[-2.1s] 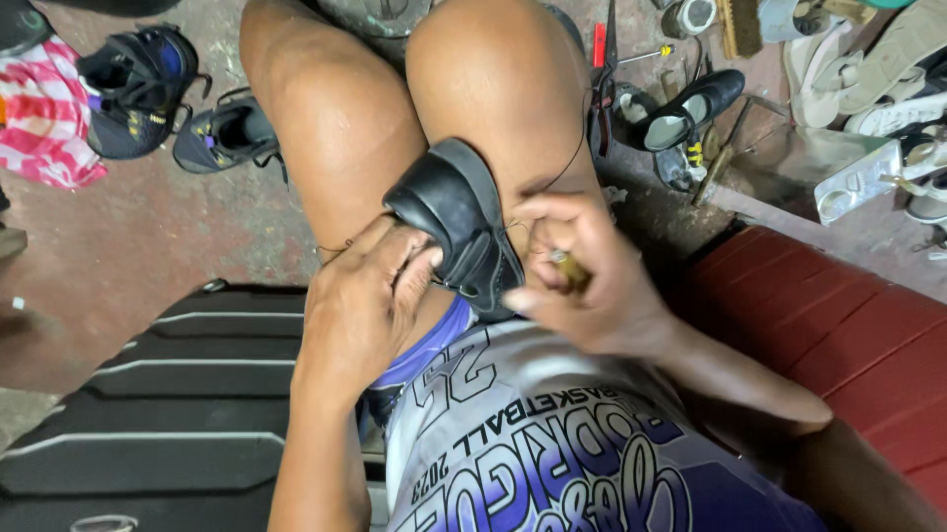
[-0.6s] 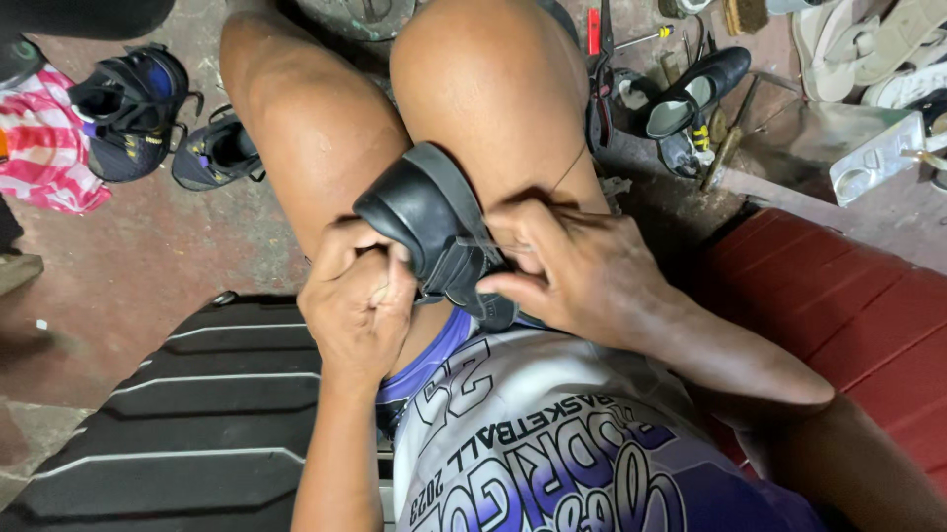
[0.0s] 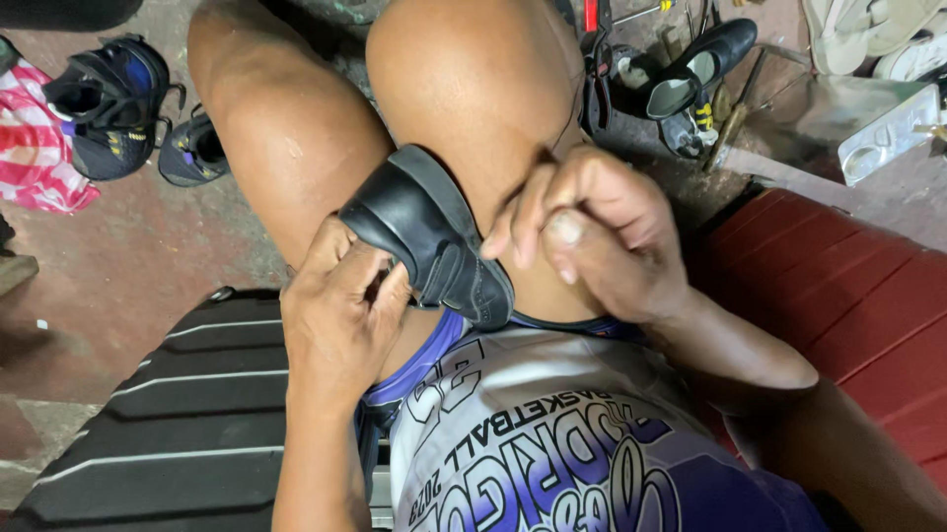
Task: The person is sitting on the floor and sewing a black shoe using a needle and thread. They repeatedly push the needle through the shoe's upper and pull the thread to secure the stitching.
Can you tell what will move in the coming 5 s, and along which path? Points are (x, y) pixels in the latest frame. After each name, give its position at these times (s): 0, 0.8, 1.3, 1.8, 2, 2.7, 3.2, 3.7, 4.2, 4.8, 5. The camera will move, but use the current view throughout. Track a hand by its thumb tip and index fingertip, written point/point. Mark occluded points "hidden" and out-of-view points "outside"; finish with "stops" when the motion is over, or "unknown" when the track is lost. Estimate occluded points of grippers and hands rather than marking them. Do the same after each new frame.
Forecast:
black leather strap shoe: (429, 233) (429, 236) (427, 235) (419, 235) (419, 233) (415, 232) (418, 238) (419, 245) (414, 235) (417, 249) (422, 250)
brass-handled sewing awl: (545, 236) (588, 219) (525, 233) (491, 244) (489, 243) (468, 238) (492, 240) (513, 236) (460, 241) (511, 235) (521, 228)
black sewing thread: (559, 140) (564, 97) (571, 156) (571, 156) (571, 156) (571, 156) (571, 156) (571, 156) (571, 156) (288, 285) (308, 334)
left hand: (405, 265)/(398, 248) (322, 260)/(327, 275) (446, 262)/(420, 262) (430, 260)/(371, 302) (432, 260)/(378, 301) (433, 256)/(376, 303) (430, 263)/(376, 311) (431, 270)/(380, 316) (429, 259)/(380, 302) (382, 295)/(372, 300) (300, 296)/(307, 312)
right hand: (559, 215)/(558, 240) (575, 173)/(563, 194) (543, 244)/(517, 223) (518, 247)/(485, 230) (516, 246)/(483, 225) (491, 251)/(471, 234) (516, 239)/(472, 231) (509, 243)/(481, 242) (473, 246)/(477, 234) (481, 250)/(480, 242) (493, 246)/(487, 242)

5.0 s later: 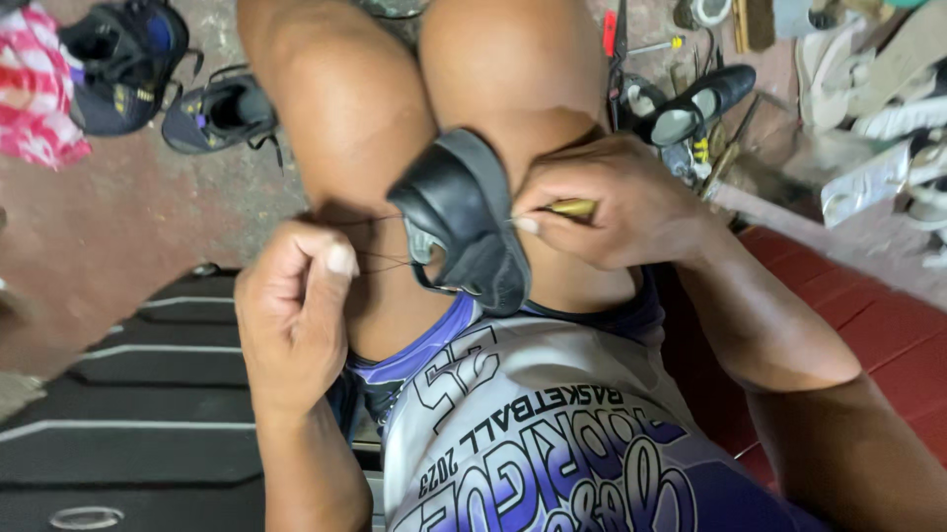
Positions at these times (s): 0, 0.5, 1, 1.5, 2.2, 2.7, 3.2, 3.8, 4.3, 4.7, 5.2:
black leather strap shoe: (465, 219) (580, 231) (577, 214) (454, 218) (462, 209) (472, 213) (474, 177) (486, 177) (472, 177) (469, 186) (496, 210)
brass-handled sewing awl: (562, 208) (553, 211) (544, 214) (535, 216) (515, 212) (572, 183) (604, 223) (569, 214) (540, 227) (800, 67) (626, 205)
black sewing thread: (377, 260) (318, 261) (320, 282) (428, 218) (582, 126) (551, 145) (578, 142) (618, 106) (619, 112) (574, 148) (577, 165)
left hand: (348, 242)/(350, 260) (462, 324)/(437, 312) (456, 349)/(440, 345) (427, 236)/(423, 234) (444, 237)/(425, 248) (452, 234)/(446, 227) (566, 252)/(553, 223) (519, 238)/(507, 168) (563, 263)/(543, 122) (574, 256)/(530, 111) (398, 224)/(421, 193)
right hand: (533, 223)/(528, 218) (639, 210)/(641, 190) (633, 202)/(611, 182) (529, 224)/(513, 214) (506, 233)/(538, 212) (586, 193)/(678, 205) (596, 218)/(671, 221) (558, 225)/(574, 210) (542, 231)/(547, 217) (776, 113)/(790, 60) (625, 211)/(607, 158)

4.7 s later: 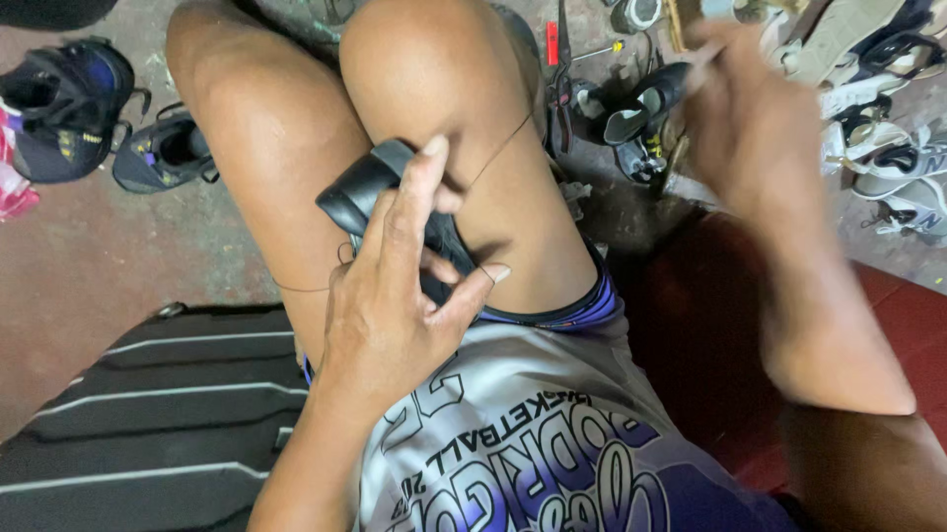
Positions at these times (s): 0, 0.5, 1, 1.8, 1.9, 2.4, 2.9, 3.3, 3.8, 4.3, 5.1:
black leather strap shoe: (382, 207) (411, 229) (394, 231) (409, 233) (413, 238) (408, 225) (415, 232) (414, 230) (412, 224) stops
brass-handled sewing awl: (704, 56) (546, 211) (491, 247) (503, 257) (525, 267) (504, 228) (523, 179) (542, 130) (505, 178) (474, 218) (470, 222)
black sewing thread: (496, 155) (489, 175) (496, 157) (499, 158) (507, 159) (531, 137) (527, 121) (491, 225) (516, 182) (536, 157) (536, 157)
left hand: (500, 266)/(423, 129) (310, 254)/(328, 221) (360, 260)/(316, 299) (396, 261)/(374, 241) (396, 264)/(371, 259) (371, 253)/(356, 267) (390, 265)/(385, 256) (382, 263)/(380, 253) (320, 265)/(290, 241) (407, 241)/(397, 218) (412, 249)/(403, 226)
right hand: (689, 102)/(694, 50) (544, 217)/(522, 165) (421, 278)/(435, 187) (486, 316)/(483, 174) (502, 316)/(495, 180) (489, 243)/(504, 236) (468, 201)/(487, 225) (510, 158)/(526, 197) (636, 147)/(607, 141) (508, 227)/(474, 205) (502, 235)/(469, 212)

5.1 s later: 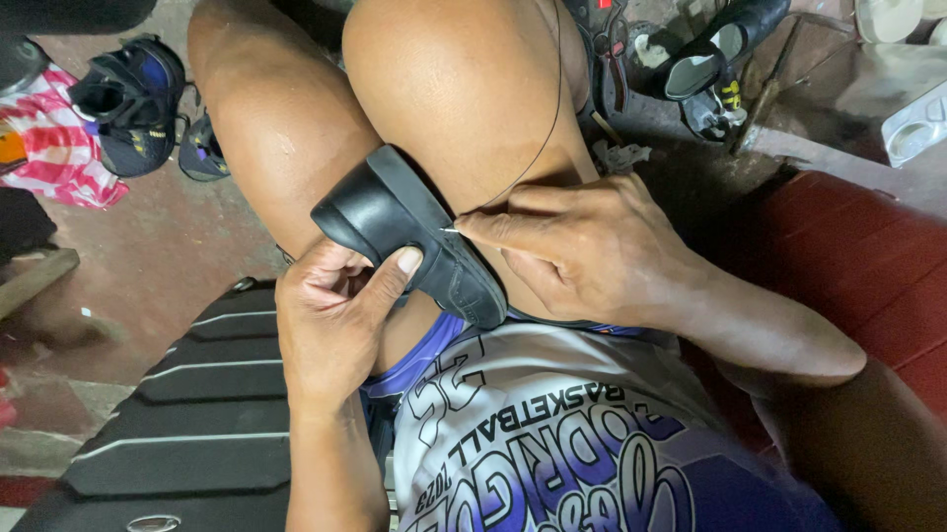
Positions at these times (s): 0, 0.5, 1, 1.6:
black leather strap shoe: (410, 233) (406, 232) (392, 254) (402, 260)
brass-handled sewing awl: (466, 232) (452, 232) (479, 236) (503, 235)
black sewing thread: (536, 160) (536, 160) (536, 160) (283, 259)
left hand: (415, 257)/(404, 234) (415, 259)/(395, 281) (336, 290)/(339, 252) (340, 266)/(368, 258)
right hand: (503, 244)/(465, 221) (485, 245)/(457, 228) (459, 241)/(461, 229) (465, 245)/(466, 232)

